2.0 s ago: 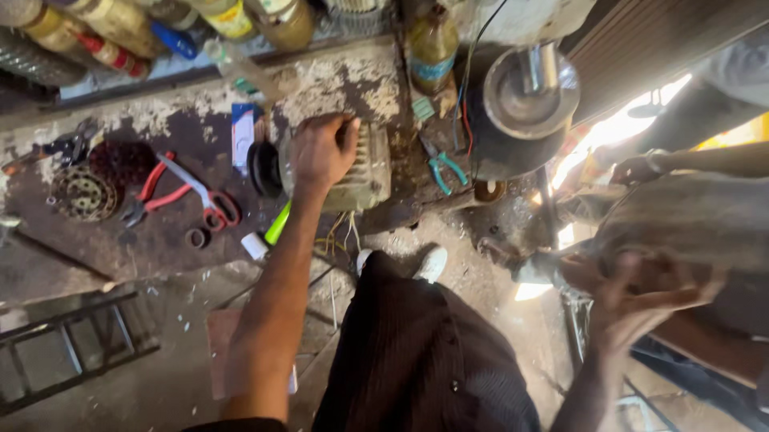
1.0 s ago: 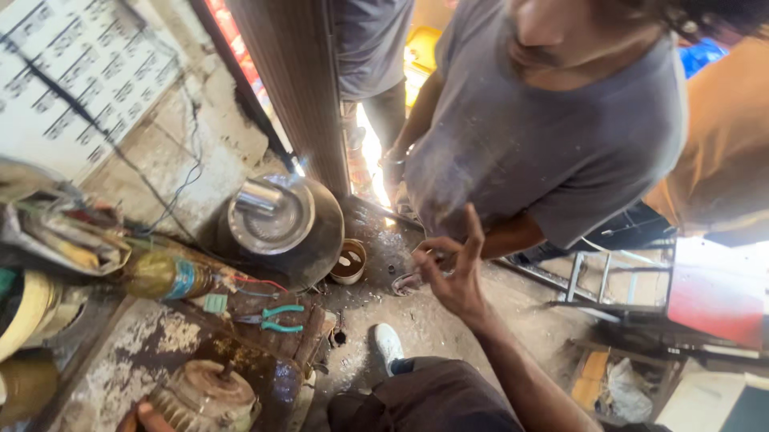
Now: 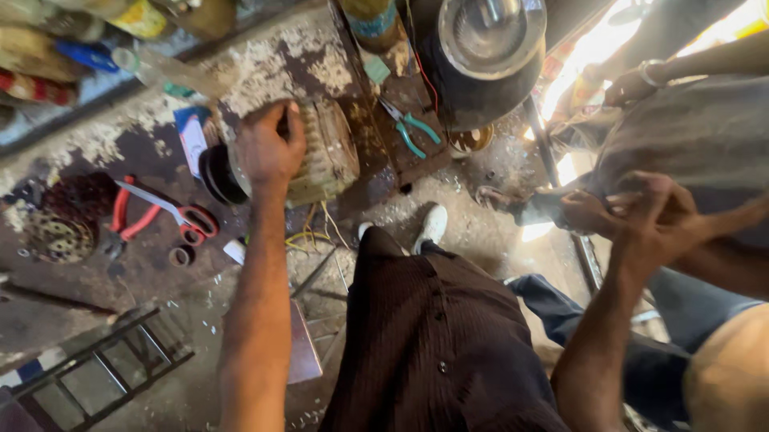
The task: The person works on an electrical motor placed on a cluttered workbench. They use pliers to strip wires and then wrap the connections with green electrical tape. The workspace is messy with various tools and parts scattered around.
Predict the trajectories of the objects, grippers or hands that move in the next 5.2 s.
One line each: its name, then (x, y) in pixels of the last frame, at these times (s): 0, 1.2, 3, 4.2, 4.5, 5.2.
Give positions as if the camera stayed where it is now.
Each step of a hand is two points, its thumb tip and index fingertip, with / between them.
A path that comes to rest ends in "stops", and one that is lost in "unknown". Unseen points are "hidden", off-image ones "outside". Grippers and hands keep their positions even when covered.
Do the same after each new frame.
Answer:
left hand: (293, 105)/(289, 101) (285, 109)/(283, 105) (216, 225)/(215, 208) (215, 270)/(208, 266) (179, 267)/(159, 261) (213, 265)/(211, 252)
right hand: (649, 188)/(681, 188) (362, 191)/(374, 197) (398, 280)/(403, 281) (391, 298)/(398, 301) (389, 286)/(395, 286) (382, 217)/(383, 217)

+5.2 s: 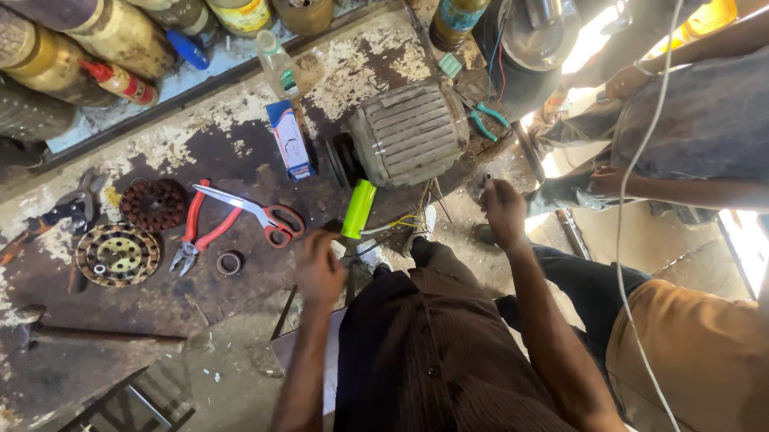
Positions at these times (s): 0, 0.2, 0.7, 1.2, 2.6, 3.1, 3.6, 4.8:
left hand: (331, 252)/(332, 237) (334, 244)/(333, 233) (296, 264)/(287, 254) (289, 266)/(283, 257) (311, 279)/(303, 271) (307, 259)/(295, 250) (316, 251)/(308, 240) (433, 218)/(425, 201)
right hand: (490, 186)/(483, 189) (488, 156)/(480, 161) (416, 170)/(420, 168) (419, 170)/(425, 165) (427, 180)/(424, 166) (407, 165)/(421, 163) (418, 184)/(417, 163) (465, 182)/(465, 172)

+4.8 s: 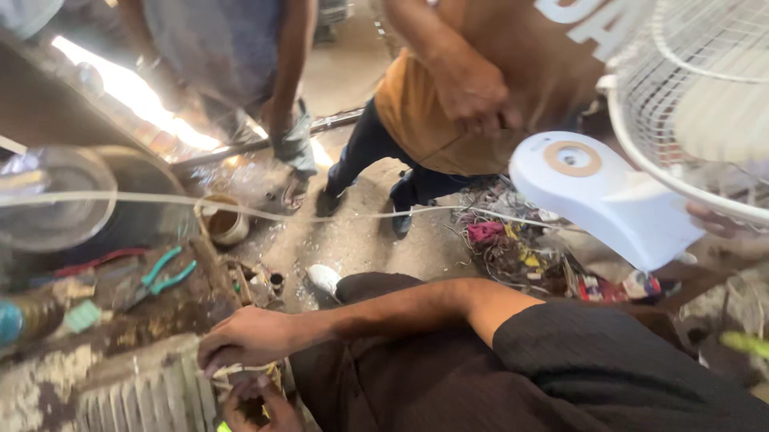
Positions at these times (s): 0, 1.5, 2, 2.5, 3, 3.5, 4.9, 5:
left hand: (265, 375)/(245, 381) (467, 357)/(464, 349) (592, 283)/(580, 278) (558, 269)/(552, 275) (494, 251)/(486, 252) (525, 340)/(514, 339) (595, 363)/(586, 357) (637, 366)/(631, 367)
right hand: (217, 369)/(206, 364) (495, 293)/(498, 296) (587, 285)/(586, 269) (572, 271)/(568, 248) (597, 217)/(592, 213) outside/(761, 374) outside (768, 425)/outside

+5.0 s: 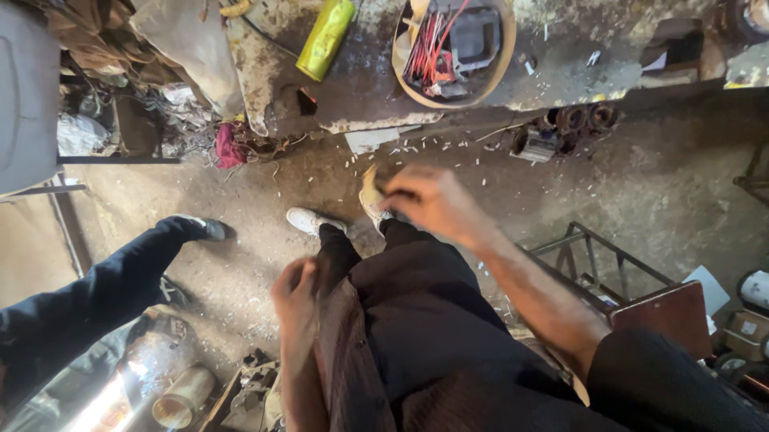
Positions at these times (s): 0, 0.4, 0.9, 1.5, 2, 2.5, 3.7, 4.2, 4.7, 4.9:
small grey cylindrical part: (375, 185) (348, 225) (345, 242) (347, 245) (323, 264) (314, 300) (322, 410) hidden hidden hidden
curved metal bracket with tangled wire: hidden hidden hidden (507, 51) (478, 119) (314, 238) outside outside outside outside
left hand: (312, 260)/(317, 256) (336, 220)/(345, 210) (330, 229)/(345, 221) (319, 233)/(331, 232) (284, 254)/(300, 252) (268, 314)/(280, 305) outside outside outside outside
right hand: (387, 206)/(390, 192) (372, 259)/(360, 242) (451, 57)/(455, 47) (510, 3)/(512, 11) (490, 94)/(485, 104) (321, 228)/(321, 225) outside outside outside outside

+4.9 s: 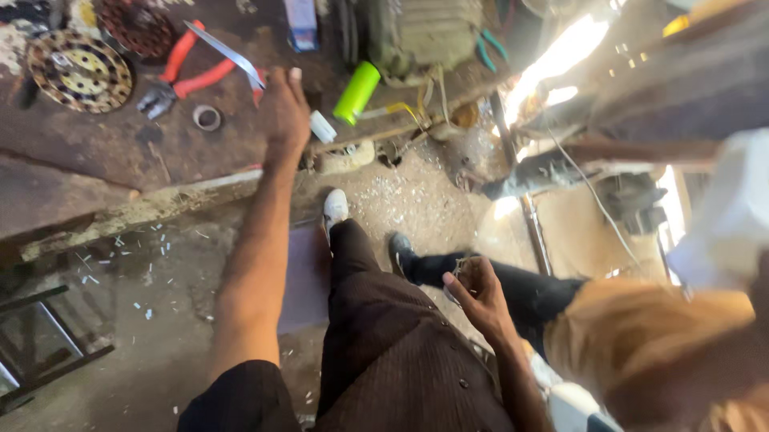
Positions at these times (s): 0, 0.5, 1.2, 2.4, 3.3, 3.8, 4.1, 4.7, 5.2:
curved metal bracket with tangled wire: (464, 276) (433, 139) (427, 65) (425, 80) (422, 70) (418, 83) (407, 61) (408, 38) (404, 40)
left hand: (299, 73)/(287, 75) (275, 40)/(264, 38) (418, 86)/(419, 71) (408, 74)/(429, 81) (419, 72)/(426, 43) (404, 76)/(421, 62) (403, 35)/(416, 45) (389, 6)/(403, 13) (391, 10)/(401, 1)
right hand: (446, 278)/(460, 273) (416, 150)/(431, 151) (442, 68)/(436, 83) (419, 119)/(468, 11) (429, 99)/(450, 53) (431, 89)/(435, 67) (441, 106)/(441, 77) (460, 116)/(447, 103) (451, 113)/(452, 102)

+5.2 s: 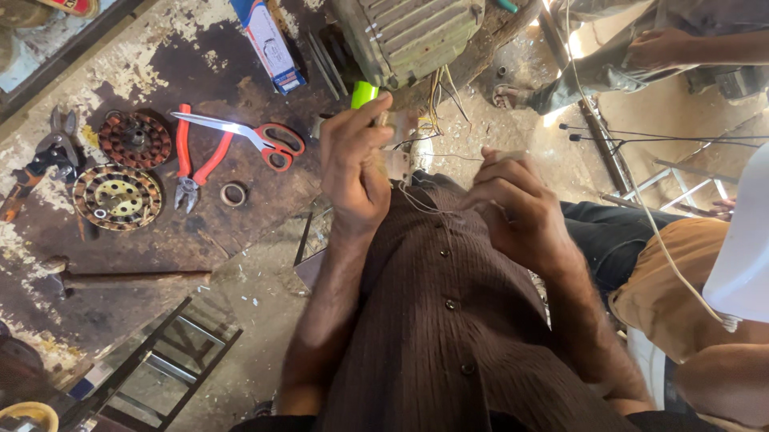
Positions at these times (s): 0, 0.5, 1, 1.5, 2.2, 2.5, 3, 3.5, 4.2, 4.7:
curved metal bracket with tangled wire: (395, 154) (400, 129) (386, 155) (392, 158) (388, 163) (379, 172) (359, 148) (364, 155) (360, 149) (354, 144)
left hand: (372, 135)/(380, 130) (386, 141)/(384, 123) (351, 126)/(355, 107) (371, 129)/(386, 116) (364, 155)/(370, 149) (345, 146)/(356, 133) (329, 130)/(343, 121) (339, 131)/(356, 126) (332, 123)/(348, 117) (318, 111)/(333, 100)
right hand: (468, 199)/(466, 200) (432, 196)/(446, 166) (438, 169)/(431, 169) (432, 184)/(432, 174) (432, 181)/(455, 166) (413, 185)/(444, 175) (427, 167)/(427, 164) (460, 128)/(446, 125) (422, 188)/(418, 165) (426, 189)/(430, 175)

